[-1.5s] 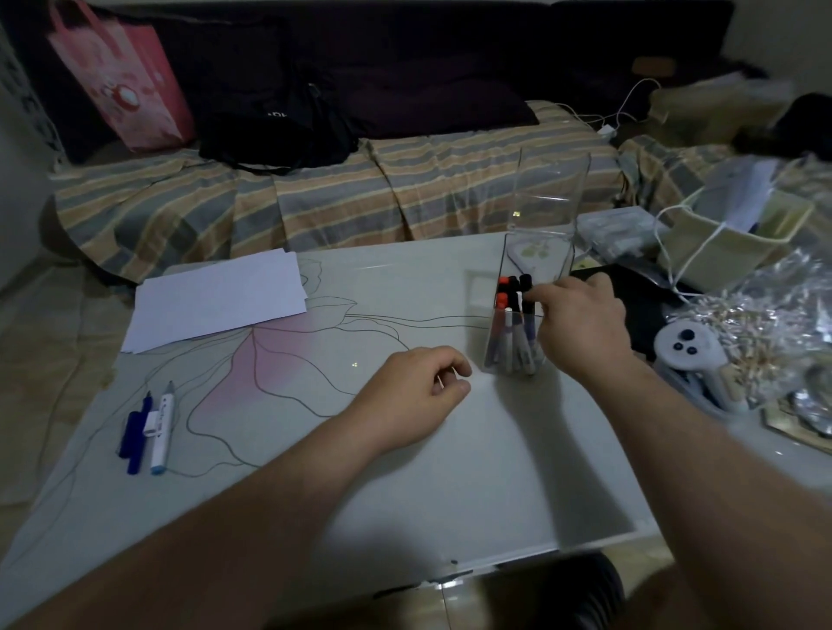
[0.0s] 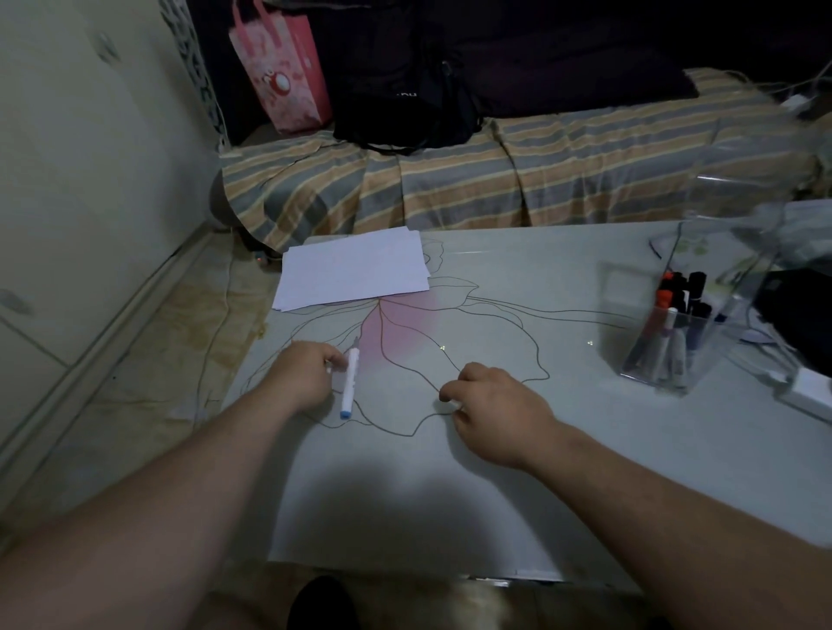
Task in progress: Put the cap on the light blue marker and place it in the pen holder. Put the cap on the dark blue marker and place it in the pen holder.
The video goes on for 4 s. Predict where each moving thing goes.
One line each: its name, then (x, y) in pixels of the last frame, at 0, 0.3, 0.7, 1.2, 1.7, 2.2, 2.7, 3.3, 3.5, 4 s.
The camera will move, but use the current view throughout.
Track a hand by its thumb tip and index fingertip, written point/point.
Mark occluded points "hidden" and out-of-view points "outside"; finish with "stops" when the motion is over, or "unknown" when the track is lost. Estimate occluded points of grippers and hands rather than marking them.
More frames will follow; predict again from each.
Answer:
white marker with light blue end: (350, 383) (433, 431) (453, 411) (476, 388) (475, 380) (498, 369) (765, 244) (700, 320) (685, 338) (685, 338)
white marker cap: hidden (420, 404) (444, 415) (434, 383) (455, 380) hidden hidden hidden hidden hidden
left hand: (318, 378)/(348, 361) (423, 411)/(430, 401) (442, 427)/(452, 414) (437, 397)/(438, 384) (465, 384)/(456, 385) (518, 375)/(486, 378) (658, 401)/(665, 392) (641, 364)/(658, 344) (535, 358)/(544, 352) (292, 386)/(303, 375)
right hand: (462, 407)/(439, 394) (445, 413)/(438, 385) (484, 420)/(459, 392) (481, 390)/(471, 378) (463, 382)/(494, 383) (501, 374)/(507, 370) (745, 263)/(774, 201) (706, 335)/(684, 300) (573, 376)/(561, 357) (430, 421)/(406, 392)

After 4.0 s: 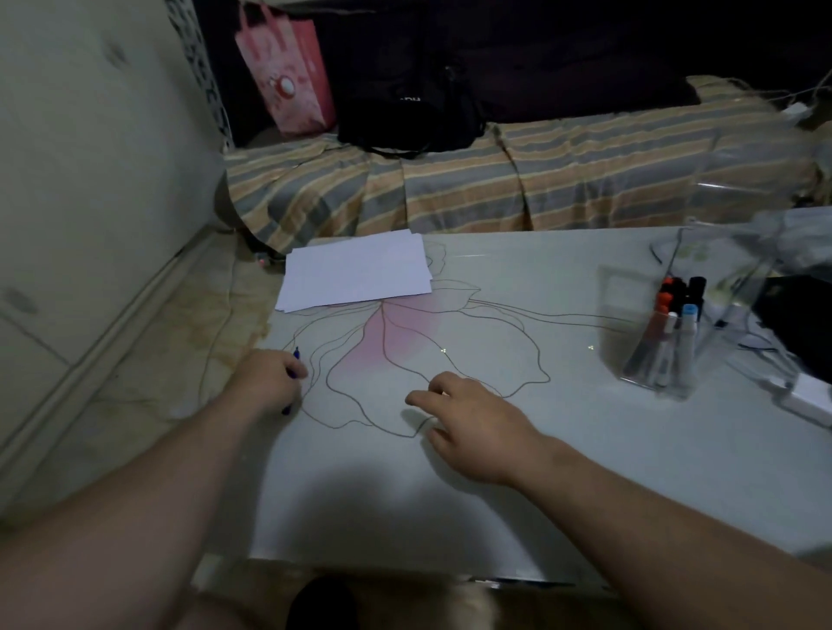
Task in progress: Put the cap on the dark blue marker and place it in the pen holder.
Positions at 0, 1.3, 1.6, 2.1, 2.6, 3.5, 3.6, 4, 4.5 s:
dark blue marker: (291, 382) (486, 382) (468, 396) (468, 393) (477, 394) (477, 383) (476, 376) (499, 353) (773, 266)
dark blue marker cap: hidden (421, 394) (419, 387) (426, 384) (423, 400) (463, 385) (465, 378) (486, 348) (793, 227)
left hand: (294, 386)/(305, 375) (424, 414)/(431, 392) (422, 401)/(431, 386) (431, 396)/(442, 372) (421, 411)/(427, 389) (459, 390)/(456, 396) (461, 380)/(456, 388) (513, 358)/(504, 352) (629, 390)/(635, 368)
right hand: (432, 422)/(408, 393) (503, 397)/(491, 379) (482, 394)/(471, 392) (480, 393)/(469, 389) (491, 392)/(478, 389) (467, 384)/(476, 385) (471, 379)/(472, 376) (516, 374)/(494, 346) (760, 267)/(799, 198)

